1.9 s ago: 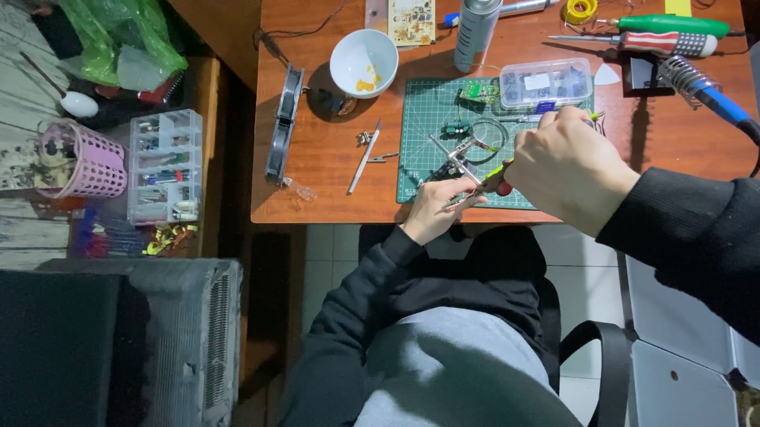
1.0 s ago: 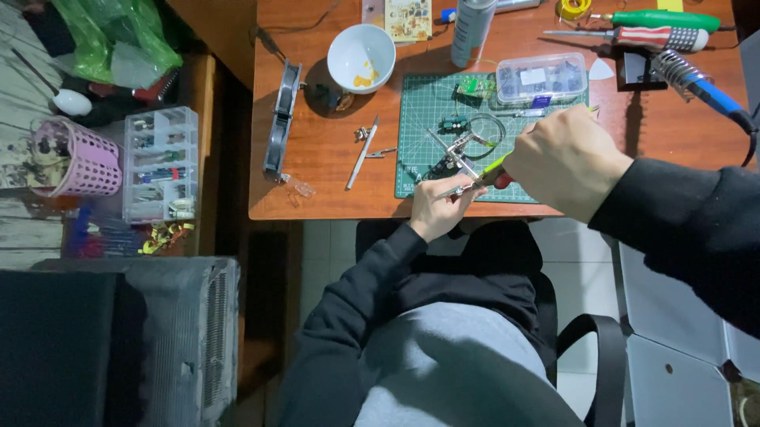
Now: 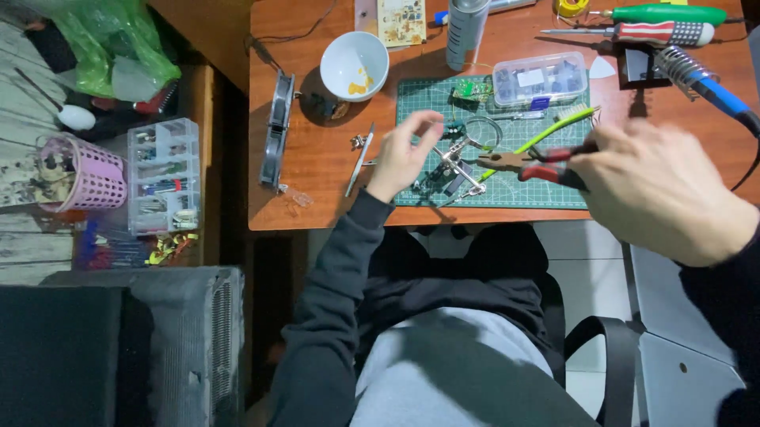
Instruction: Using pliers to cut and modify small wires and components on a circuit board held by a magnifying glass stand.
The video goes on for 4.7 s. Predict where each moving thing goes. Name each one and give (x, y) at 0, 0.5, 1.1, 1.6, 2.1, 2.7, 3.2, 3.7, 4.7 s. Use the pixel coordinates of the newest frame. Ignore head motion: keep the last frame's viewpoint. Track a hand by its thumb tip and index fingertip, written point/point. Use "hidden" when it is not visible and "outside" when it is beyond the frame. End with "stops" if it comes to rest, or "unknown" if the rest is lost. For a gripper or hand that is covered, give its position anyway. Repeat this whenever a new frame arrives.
red and black pliers: (537, 164) (504, 161) (490, 165) (494, 144) (497, 114) (530, 111) (533, 191) (517, 178) (532, 170)
magnifying glass stand with clips: (454, 166) (450, 170) (442, 175) (443, 169) (443, 154) (443, 152) (445, 161) (459, 180) (453, 163)
left hand: (444, 126)/(443, 116) (443, 160)/(444, 150) (449, 155)/(452, 154) (449, 157)/(444, 148) (442, 151)/(438, 132) (439, 163)/(458, 125) (457, 184)/(445, 168) (469, 185)/(461, 175) (464, 163)/(443, 167)
right hand: (601, 188)/(591, 176) (488, 187)/(489, 189) (475, 198)/(475, 187) (479, 177)/(478, 170) (481, 144)/(477, 139) (513, 138)/(502, 133) (515, 209)/(509, 205) (492, 200)/(492, 191) (517, 191)/(513, 181)

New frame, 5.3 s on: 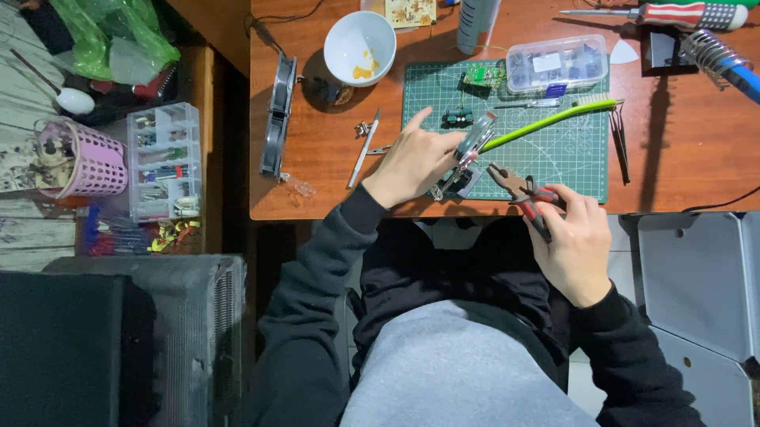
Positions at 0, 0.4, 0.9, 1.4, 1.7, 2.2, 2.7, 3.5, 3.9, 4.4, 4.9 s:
red and black pliers: (530, 197) (521, 194) (516, 196) (510, 201) (513, 200) (522, 199) (518, 201) (540, 188) (527, 188) (517, 188) (520, 191)
magnifying glass stand with clips: (463, 163) (462, 164) (463, 163) (470, 167) (479, 166) (479, 166) (474, 164) (471, 164) (469, 161) (468, 159) (466, 156)
left hand: (467, 150)/(467, 151) (474, 162)/(472, 150) (476, 161)/(468, 153) (476, 163)/(473, 150) (472, 167)/(477, 151) (473, 168)/(481, 154) (474, 164)/(478, 154) (479, 165)/(472, 153) (479, 163)/(472, 156) stops
right hand: (527, 214)/(538, 208) (531, 212)/(533, 204) (531, 216)/(532, 204) (517, 232)/(525, 218) (520, 226)/(526, 224) (529, 219)/(534, 239) (525, 218)/(525, 241) (540, 221)/(547, 194) (561, 210)/(544, 197) (549, 198)/(537, 191) (551, 189)/(546, 196)

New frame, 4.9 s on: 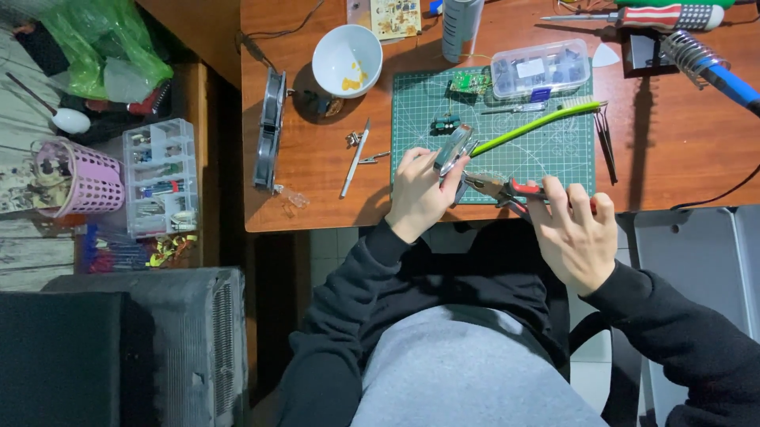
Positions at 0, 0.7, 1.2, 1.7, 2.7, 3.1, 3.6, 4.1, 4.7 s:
red and black pliers: (509, 193) (506, 191) (505, 197) (505, 201) (489, 129) (475, 167) (442, 182) (520, 178) (505, 175)
magnifying glass stand with clips: (454, 161) (454, 161) (456, 164) (458, 163) (447, 170) (432, 173) (408, 166) stops
silver craft knife: (355, 159) (355, 159) (355, 159) (355, 159) (355, 159) (355, 159) (355, 159) (354, 153) (355, 143)
left hand: (466, 162)/(454, 162) (468, 161)/(456, 163) (468, 163)/(459, 161) (471, 164)/(459, 159) (426, 193)/(415, 176) (406, 144)/(417, 137) (417, 114)/(434, 121) (344, 173)/(336, 163) (348, 148)/(346, 139)
right hand: (539, 191)/(534, 198) (542, 194)/(541, 207) (514, 225)/(522, 237) (506, 232)/(511, 231) (484, 157)/(483, 153) (461, 195)/(465, 191) (431, 208)/(426, 199) (514, 194)/(534, 183) (504, 185)/(520, 178)

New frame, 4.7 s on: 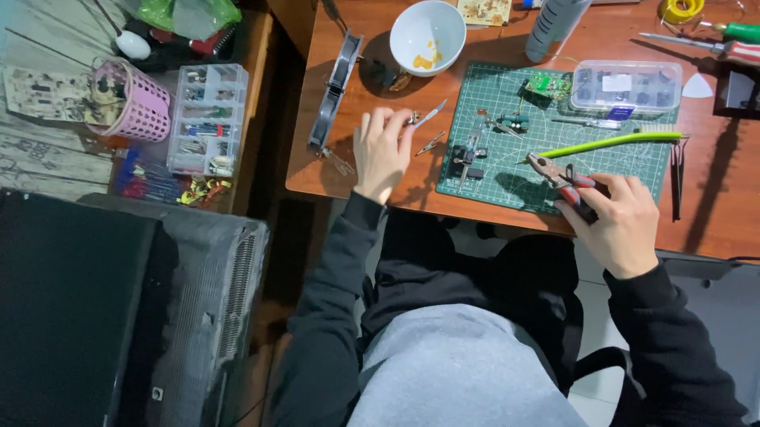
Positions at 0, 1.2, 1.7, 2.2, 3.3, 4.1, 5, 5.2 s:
red and black pliers: (566, 187) (569, 192) (569, 192) (557, 187) (544, 191) hidden (529, 180) (529, 180)
magnifying glass stand with clips: (469, 158) (469, 158) (469, 158) (469, 158) (482, 123) (474, 123) (462, 120) (460, 120)
small metal wing-nut clamp: (412, 117) (466, 226) (450, 195) hidden (414, 122) stops
left hand: (409, 126)/(409, 117) (474, 227)/(467, 218) (462, 194)/(453, 192) (416, 116)/(415, 102) (482, 126)/(487, 98) (477, 106)/(484, 88) (471, 65)/(465, 92) (466, 63)/(464, 84)
right hand: (560, 198)/(580, 194) (490, 242)/(494, 217) (489, 218)/(483, 205) (551, 200)/(562, 173) (550, 207)/(558, 179) (481, 142)/(489, 121) (460, 136)/(466, 129) (461, 136)/(466, 128)

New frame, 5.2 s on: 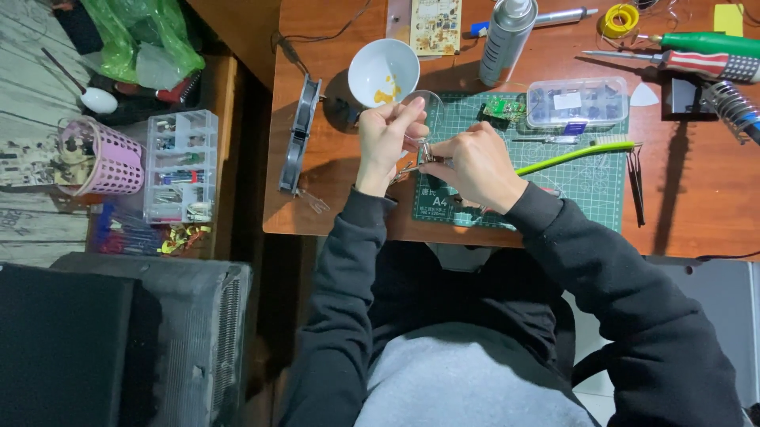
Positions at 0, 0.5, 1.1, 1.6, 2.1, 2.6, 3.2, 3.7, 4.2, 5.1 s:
red and black pliers: (499, 204) (499, 204) (489, 206) (493, 205) (489, 223) (414, 217) (494, 236) (674, 199) (681, 175) (681, 175)
magnifying glass stand with clips: (424, 153) (433, 157) (442, 159) (447, 156) stops
lime green brush: (569, 157) (569, 157) (569, 157) (569, 157) (569, 157) (569, 157) (569, 157) (569, 157) (578, 151) (547, 160)
left hand: (421, 101)/(423, 119) (417, 114)/(416, 103) (444, 168)/(436, 159) (441, 165)/(435, 153) (480, 239)/(470, 205) (405, 232)/(397, 209) (497, 244)/(489, 221) (538, 217)/(545, 194) (520, 192)/(530, 187) (508, 218)/(507, 211)
right hand: (428, 168)/(431, 158) (493, 141)/(481, 122) (511, 220)/(508, 187) (504, 218)/(508, 192) (494, 238)/(493, 209) (479, 224)/(479, 193) (516, 242)/(517, 215) (656, 232)/(689, 207) (665, 211)/(725, 189) (592, 124)/(575, 98)

